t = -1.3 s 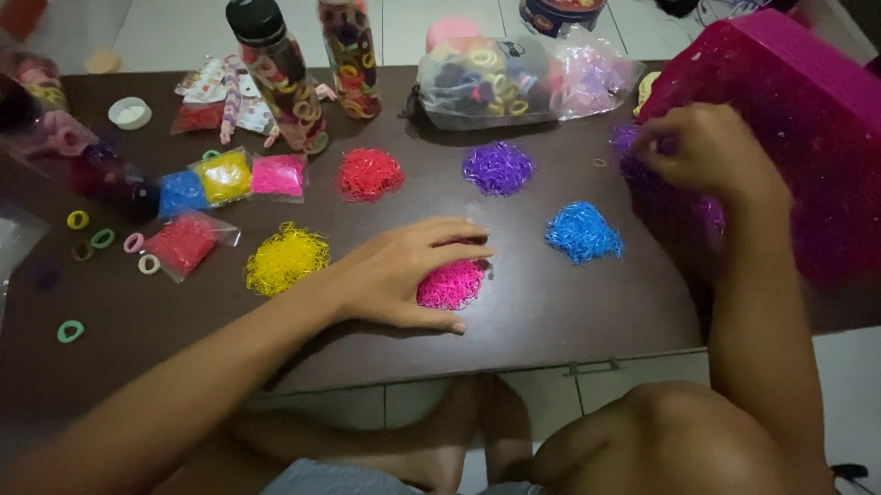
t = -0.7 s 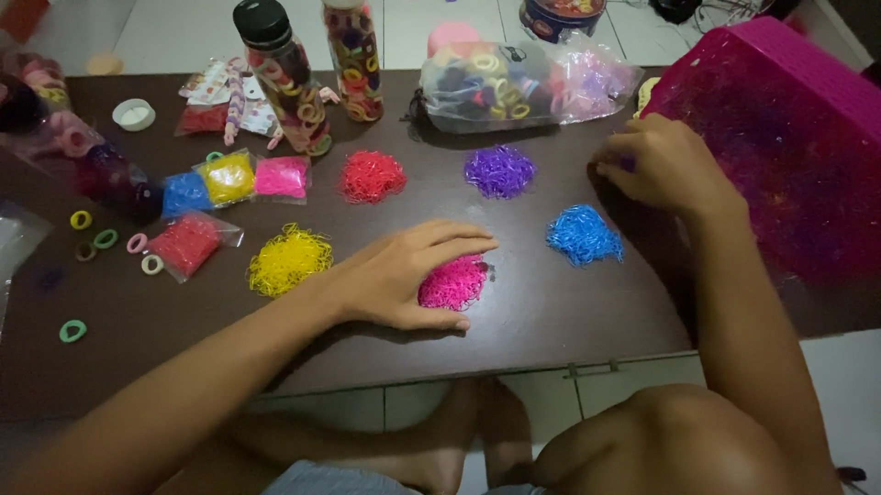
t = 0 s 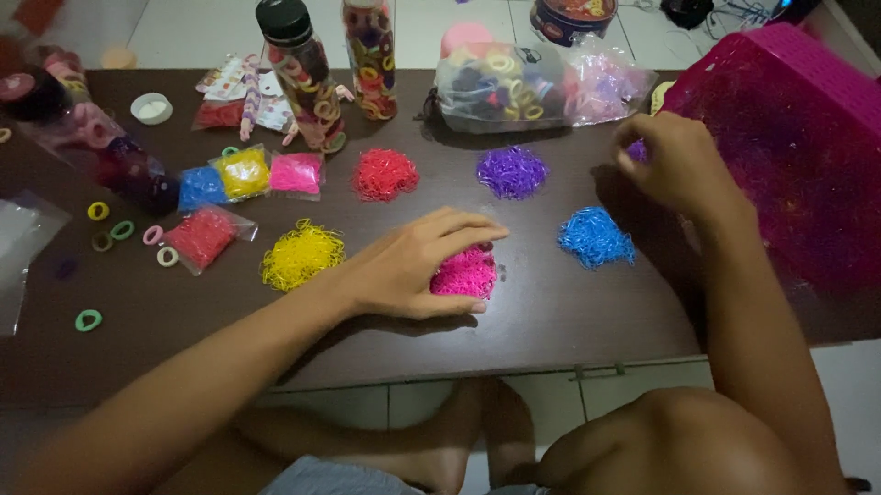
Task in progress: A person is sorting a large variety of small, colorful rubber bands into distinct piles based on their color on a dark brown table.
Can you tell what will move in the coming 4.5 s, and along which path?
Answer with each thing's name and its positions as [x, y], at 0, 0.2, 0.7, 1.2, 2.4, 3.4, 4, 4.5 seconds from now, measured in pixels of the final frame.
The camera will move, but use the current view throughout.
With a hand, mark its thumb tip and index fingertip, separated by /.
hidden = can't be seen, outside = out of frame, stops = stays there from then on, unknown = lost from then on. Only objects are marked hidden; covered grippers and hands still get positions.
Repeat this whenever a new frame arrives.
small pale rubber band: [618, 148] [600, 146] [494, 220] hidden hidden hidden hidden hidden
left hand: [482, 311]/[506, 233] [483, 295]/[500, 226] [490, 233]/[489, 219] [421, 194]/[424, 188] [272, 229]/[272, 218] [299, 226]/[297, 206] [322, 228]/[320, 210] [384, 232]/[388, 199]
right hand: [618, 159]/[613, 150] [605, 155]/[596, 145] [503, 217]/[503, 210] [598, 159]/[596, 144] [507, 149]/[506, 145] [627, 112]/[629, 100] [648, 179]/[646, 171] [608, 156]/[608, 148]

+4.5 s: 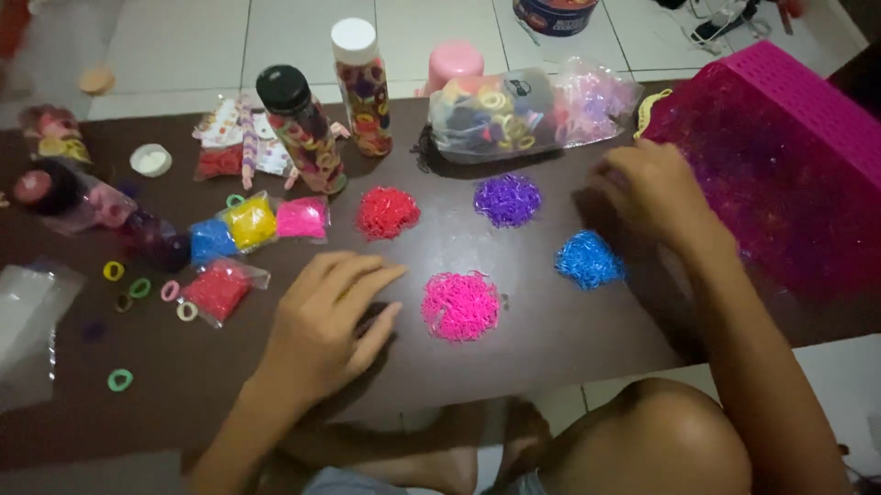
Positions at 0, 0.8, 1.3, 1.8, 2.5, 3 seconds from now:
left hand: [397, 298]/[399, 269] [492, 231]/[490, 210] [495, 249]/[501, 244] [497, 257]/[467, 273] [503, 259]/[460, 277] [501, 260]/[459, 278]
right hand: [598, 184]/[597, 176] [573, 177]/[569, 168] [672, 159]/[669, 146] [678, 193]/[667, 179] [701, 252]/[708, 245] [700, 262]/[704, 251]

